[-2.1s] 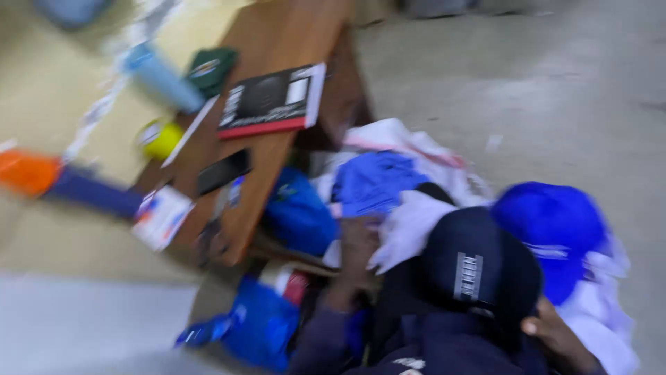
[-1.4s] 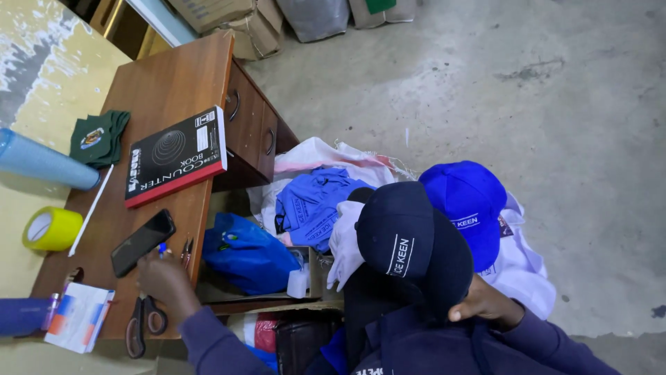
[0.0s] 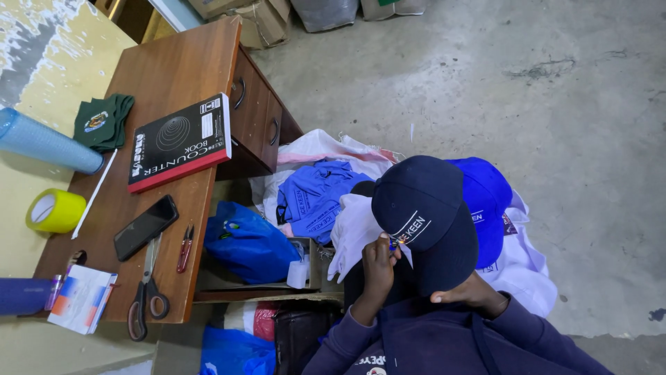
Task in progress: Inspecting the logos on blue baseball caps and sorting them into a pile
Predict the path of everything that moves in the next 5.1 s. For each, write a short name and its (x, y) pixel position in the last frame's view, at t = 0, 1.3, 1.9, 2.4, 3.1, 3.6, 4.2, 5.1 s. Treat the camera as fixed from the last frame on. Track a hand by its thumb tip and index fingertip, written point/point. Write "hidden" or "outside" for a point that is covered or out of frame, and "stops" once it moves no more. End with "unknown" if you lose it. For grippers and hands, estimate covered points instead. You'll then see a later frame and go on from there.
dark navy baseball cap: (425, 221) (420, 219) (414, 216) (418, 220) (423, 224) (425, 222) (422, 223) (401, 240)
blue lighter: (392, 246) (395, 247) (393, 248) (386, 248) (382, 246) (379, 246) (390, 249) (329, 223)
left hand: (382, 233)/(399, 255) (385, 237)/(398, 261) (383, 237)/(400, 261) (377, 235)/(392, 255) (375, 235)/(389, 258) (371, 234)/(384, 256) (380, 238)/(394, 262) (345, 226)/(342, 224)
right hand: (433, 299)/(433, 253) (424, 303)/(421, 259) (411, 305)/(404, 259) (422, 306)/(417, 259) (451, 282)/(441, 237) (453, 280)/(442, 275) (443, 286)/(436, 244) (438, 308)/(417, 256)

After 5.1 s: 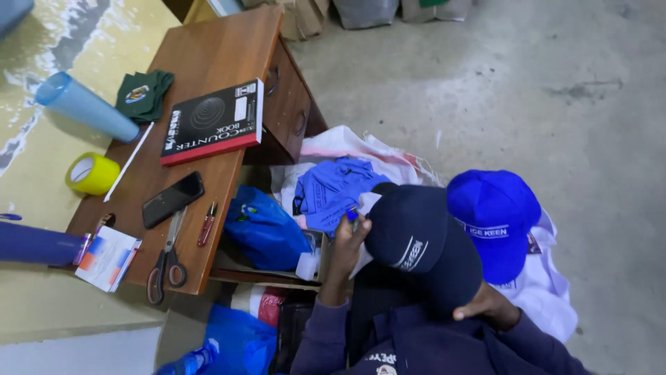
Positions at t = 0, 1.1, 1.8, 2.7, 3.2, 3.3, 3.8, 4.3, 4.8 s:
royal blue baseball cap: (493, 220) (493, 220) (493, 220) (511, 231) (540, 213) (542, 211) (517, 225) (495, 229) (474, 231)
blue lighter: (352, 217) (206, 211) (198, 221) stops
red thread snips: (207, 224) hidden (235, 221) (440, 197) (432, 208) (424, 209) (424, 234) (424, 260) (409, 255)
left hand: (366, 222)/(363, 220) (212, 215)/(189, 206) (228, 232)/(228, 225) (453, 193)/(456, 192) (445, 203)/(446, 197) (436, 203)/(440, 193) (437, 252)/(437, 267) (439, 259)/(424, 268) (405, 262)/(405, 238)
right hand: (453, 316)/(436, 261) (459, 274)/(451, 260) (479, 284)/(474, 268) (513, 269)/(522, 283) (555, 244)/(543, 230) (549, 241)/(536, 223) (509, 258)/(484, 228) (497, 269)/(462, 239) (499, 225)/(460, 222)

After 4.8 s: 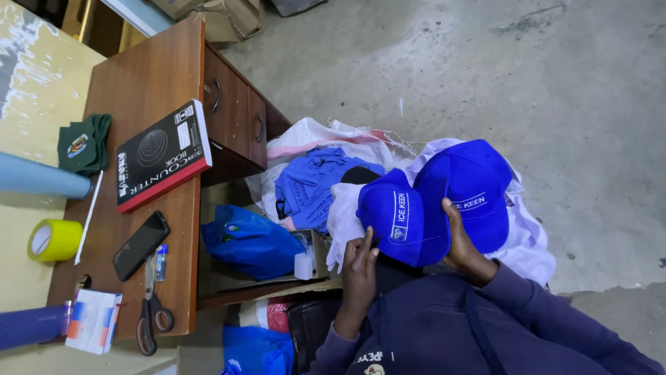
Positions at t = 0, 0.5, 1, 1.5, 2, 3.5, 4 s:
red thread snips: (369, 245) (375, 252) (378, 249) (364, 243) (371, 251) (380, 246) (381, 253)
left hand: (371, 250)/(366, 226) (377, 255)/(373, 239) (381, 256)/(377, 237) (368, 246)/(355, 224) (379, 254)/(370, 243) (382, 249)/(379, 243) (386, 256)/(378, 246)
right hand: (448, 193)/(415, 196) (440, 203)/(416, 193) (439, 195)/(409, 200) (438, 198)/(409, 203) (441, 207)/(419, 196) stops

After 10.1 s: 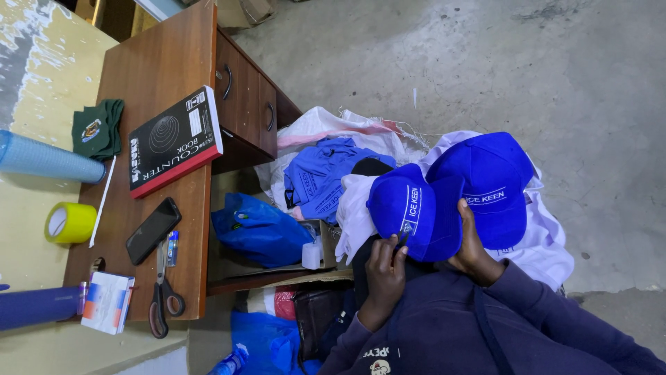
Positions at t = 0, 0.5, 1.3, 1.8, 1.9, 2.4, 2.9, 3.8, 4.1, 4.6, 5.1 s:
royal blue baseball cap: (414, 214) (415, 213) (415, 213) (410, 209) stops
red thread snips: (401, 243) (401, 242) (398, 240) (399, 238) (396, 233) stops
left hand: (403, 248)/(397, 236) (404, 248)/(398, 235) (402, 243)/(398, 239) (402, 242)/(396, 227) (396, 239)/(394, 224) (398, 238)/(396, 222) (395, 237)/(394, 225) (400, 233)/(397, 220) stops
right hand: (463, 200)/(434, 190) (463, 200)/(432, 191) (466, 194)/(427, 195) (446, 214)/(430, 195) (441, 222)/(428, 196) (435, 226)/(419, 199) (437, 231)/(419, 199) (431, 241)/(417, 203) (435, 240)/(418, 202) (438, 242)/(424, 196) (437, 242)/(424, 197)

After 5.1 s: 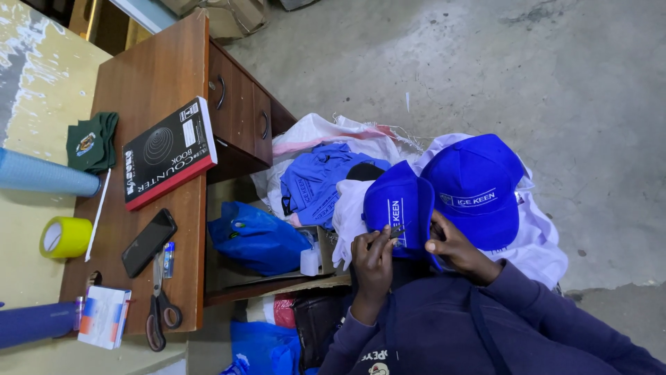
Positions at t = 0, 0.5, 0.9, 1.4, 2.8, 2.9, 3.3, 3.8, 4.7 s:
red thread snips: (392, 234) (395, 233) (392, 234) hidden (374, 247) stops
left hand: (394, 240)/(388, 227) (393, 240)/(389, 228) (393, 239)/(390, 228) (391, 241)/(392, 229) (383, 252)/(383, 238) (383, 250)/(384, 237) stops
right hand: (429, 246)/(416, 201) (427, 245)/(414, 202) (425, 245)/(413, 202) (429, 243)/(414, 201) (423, 229)/(408, 206) (423, 228)/(409, 206) (420, 226)/(407, 208) (425, 222)/(412, 209) (420, 231)/(407, 207)

